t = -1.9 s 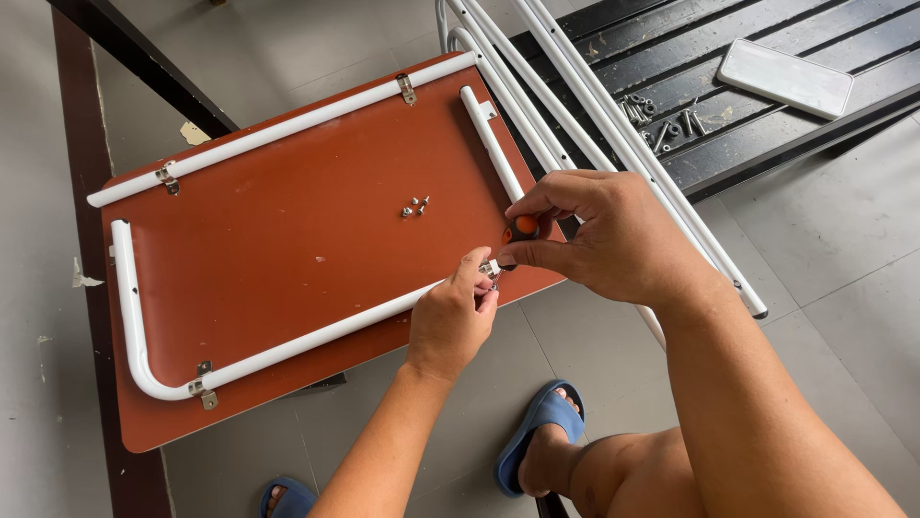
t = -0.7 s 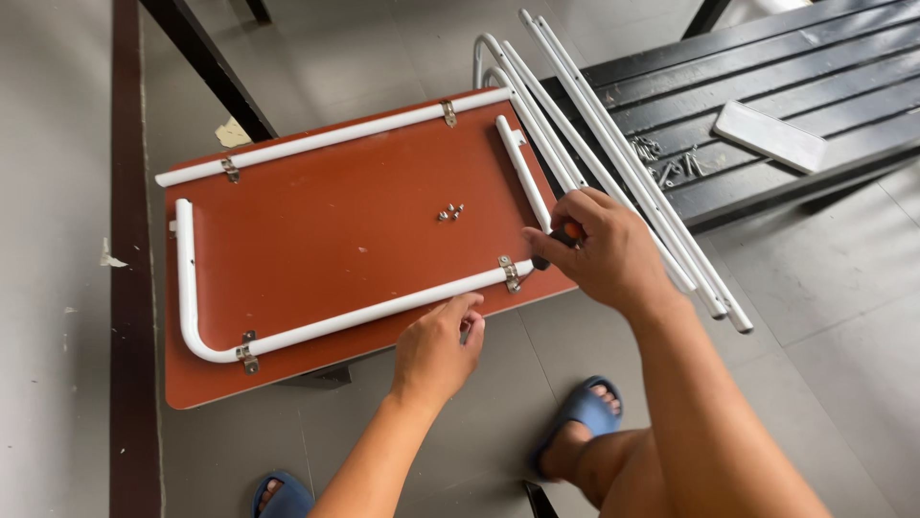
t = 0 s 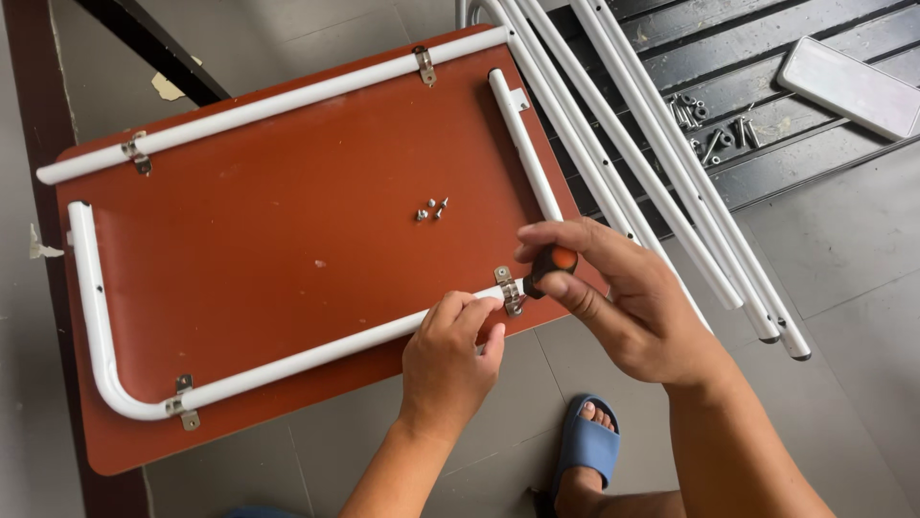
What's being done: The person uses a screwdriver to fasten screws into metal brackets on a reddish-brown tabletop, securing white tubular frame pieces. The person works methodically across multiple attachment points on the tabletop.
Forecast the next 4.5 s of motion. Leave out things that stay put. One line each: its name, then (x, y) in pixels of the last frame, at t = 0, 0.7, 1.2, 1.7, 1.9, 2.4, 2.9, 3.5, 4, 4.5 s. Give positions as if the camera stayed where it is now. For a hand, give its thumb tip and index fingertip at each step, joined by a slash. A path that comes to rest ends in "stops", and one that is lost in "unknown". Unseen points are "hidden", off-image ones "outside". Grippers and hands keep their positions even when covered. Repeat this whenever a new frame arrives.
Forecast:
black and orange screwdriver: (548, 269) (530, 317) (554, 284) (549, 313) (558, 296) (474, 307) (475, 304) (560, 258) (557, 268) (551, 282)
small silver screw: (513, 307) (513, 307) (513, 307) (513, 307) (513, 307) (516, 311) (514, 320) (511, 335) hidden hidden
left hand: (501, 333)/(495, 310) (509, 351)/(503, 322) (511, 342)/(502, 316) (508, 345)/(501, 318) (508, 345)/(503, 317) (508, 345)/(504, 319) (501, 338)/(491, 317) (482, 303)/(485, 282) (610, 295)/(577, 261) (606, 323)/(586, 263)
right hand: (553, 289)/(535, 249) (542, 322)/(510, 257) (557, 296)/(547, 238) (542, 330)/(555, 258) (526, 309)/(562, 268) (540, 310)/(503, 299) (490, 357)/(467, 325) (533, 291)/(537, 265) (537, 309)/(522, 268) (537, 294)/(551, 246)

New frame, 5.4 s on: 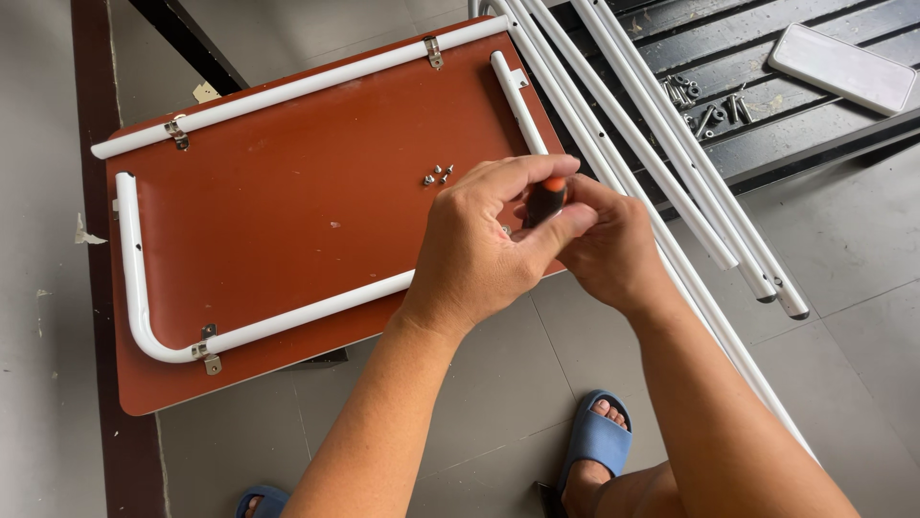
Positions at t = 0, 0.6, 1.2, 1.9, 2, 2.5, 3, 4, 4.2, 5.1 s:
black and orange screwdriver: (543, 203) (530, 204) (538, 196) (538, 191) (540, 192) (537, 202) (536, 198) (545, 188) (542, 171) (527, 171)
left hand: (582, 216)/(567, 172) (575, 204)/(557, 171) (570, 207)/(563, 173) (567, 200)/(554, 169) (565, 201)/(555, 173) (570, 213)/(555, 180) (561, 202)/(558, 177) (550, 209)/(521, 148) (488, 191)/(488, 165) (557, 182)/(540, 159)
right hand: (530, 232)/(528, 203) (516, 251)/(521, 186) (524, 248)/(517, 210) (525, 245)/(523, 211) (525, 244)/(525, 209) (526, 246)/(525, 218) (523, 247)/(527, 210) (528, 232)/(527, 203) (521, 203)/(523, 179) (514, 209)/(508, 180)

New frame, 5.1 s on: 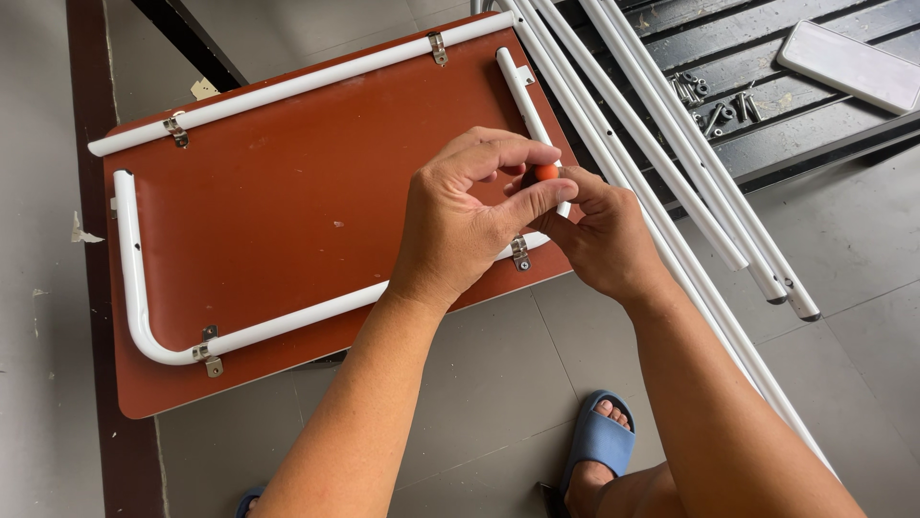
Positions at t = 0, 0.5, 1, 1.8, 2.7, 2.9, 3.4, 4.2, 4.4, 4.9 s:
black and orange screwdriver: (540, 177) (558, 168) (544, 170) (539, 159) (601, 145) (592, 152) (489, 181) (355, 206) (359, 205) (349, 210)
small silver screw: hidden hidden hidden hidden (437, 192) (433, 196) (224, 328) hidden hidden hidden
left hand: (574, 190)/(556, 165) (583, 186)/(556, 154) (579, 174)/(543, 158) (566, 164)/(546, 139) (439, 201)/(430, 202) (438, 200)/(428, 210) (221, 326)/(225, 313) (248, 324)/(252, 311) stops
right hand: (524, 214)/(519, 185) (537, 213)/(524, 182) (532, 213)/(523, 168) (529, 202)/(522, 175) (572, 180)/(574, 147) (564, 185)/(565, 152) (473, 217)/(465, 189) (350, 240)/(339, 213) (355, 242)/(344, 214) (344, 244)/(335, 216)

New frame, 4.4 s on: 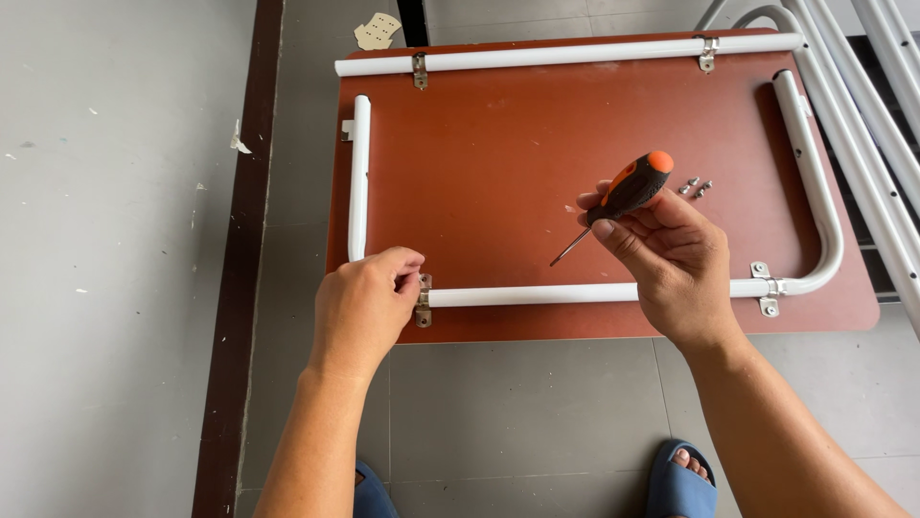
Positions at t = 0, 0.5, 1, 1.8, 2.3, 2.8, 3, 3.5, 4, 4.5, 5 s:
black and orange screwdriver: (628, 190) (620, 192) (556, 215) (571, 203) (543, 222) (480, 278) (459, 280) (465, 265) (458, 268) (460, 287) (466, 290)
small silver screw: hidden hidden (428, 273) (427, 275) (441, 293) (441, 293) (441, 298) (448, 292) (428, 291) (434, 300) (430, 299)
left hand: (416, 271)/(416, 261) (414, 267)/(416, 258) (422, 266)/(423, 261) (422, 268)/(426, 264) (398, 312)/(404, 279) (424, 339)/(401, 299) (448, 343)/(438, 311) (445, 329)/(437, 306) (421, 324)/(422, 303) (432, 328)/(422, 310) (435, 327)/(421, 306)
right hand: (606, 226)/(601, 194) (597, 224)/(594, 193) (539, 250)/(535, 218) (549, 238)/(551, 208) (512, 250)/(577, 162) (472, 296)/(464, 279) (455, 299)/(446, 290) (456, 286)/(454, 275) (445, 287)/(437, 280) (451, 301)/(441, 288) (454, 298)/(440, 294)

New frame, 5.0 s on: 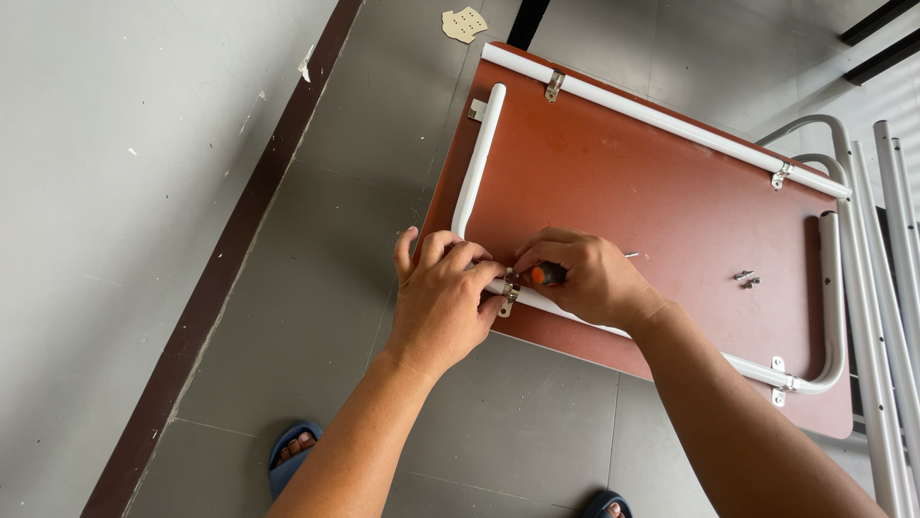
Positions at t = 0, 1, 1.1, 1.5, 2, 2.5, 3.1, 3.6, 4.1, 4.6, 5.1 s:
black and orange screwdriver: (548, 275) (652, 223) (651, 227) (649, 240) (651, 243) (635, 250) (590, 216) (587, 206) (564, 213) (555, 223) (552, 230)
left hand: (505, 299)/(499, 275) (517, 303)/(508, 277) (516, 303)/(509, 278) (516, 302)/(510, 277) (517, 302)/(510, 277) (516, 301)/(510, 279) (513, 302)/(507, 270) (514, 299)/(508, 280) (512, 309)/(510, 262) (508, 302)/(510, 228) (510, 296)/(517, 257)
right hand: (532, 278)/(522, 271) (647, 226)/(678, 193) (646, 230)/(676, 198) (644, 244)/(673, 215) (647, 245)/(677, 220) (626, 258)/(660, 226) (570, 220)/(602, 185) (583, 212)/(597, 173) (573, 219)/(551, 165) (554, 215)/(540, 193) (548, 244)/(561, 220)

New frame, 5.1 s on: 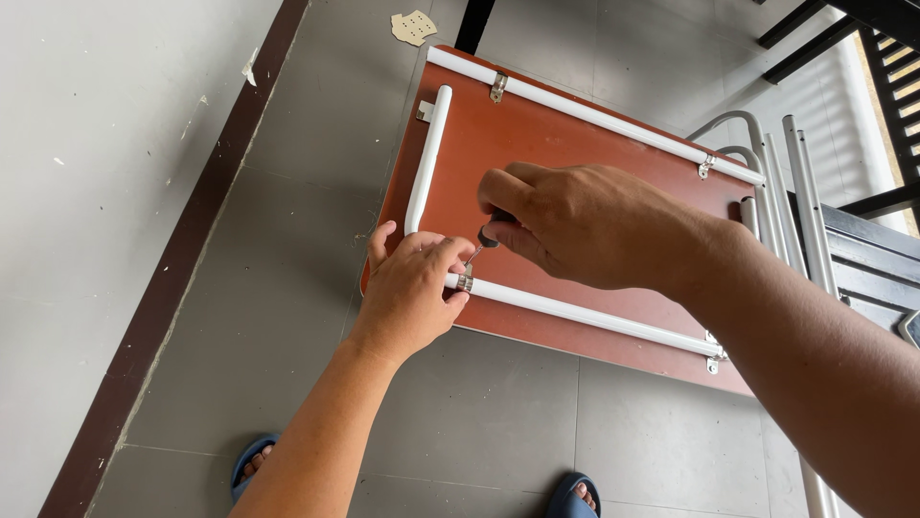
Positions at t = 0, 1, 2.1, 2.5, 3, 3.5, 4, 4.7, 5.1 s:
black and orange screwdriver: (496, 227) (520, 218) (512, 233) (502, 229) (503, 213) (514, 225) (501, 226) (498, 228) (501, 218)
left hand: (464, 294)/(469, 255) (467, 291)/(466, 252) (467, 293)/(469, 237) (466, 291)/(469, 237) (463, 291)/(467, 240) (460, 290)/(464, 239) (453, 290)/(460, 251) (457, 289)/(460, 277) (458, 289)/(462, 274)
right hand: (492, 240)/(505, 217) (530, 230)/(548, 226) (522, 224)/(541, 219) (501, 226)/(530, 200) (499, 232)/(509, 198) (517, 245)/(509, 213) (513, 244)/(489, 207) (509, 250)/(486, 210) (510, 239)/(495, 203)

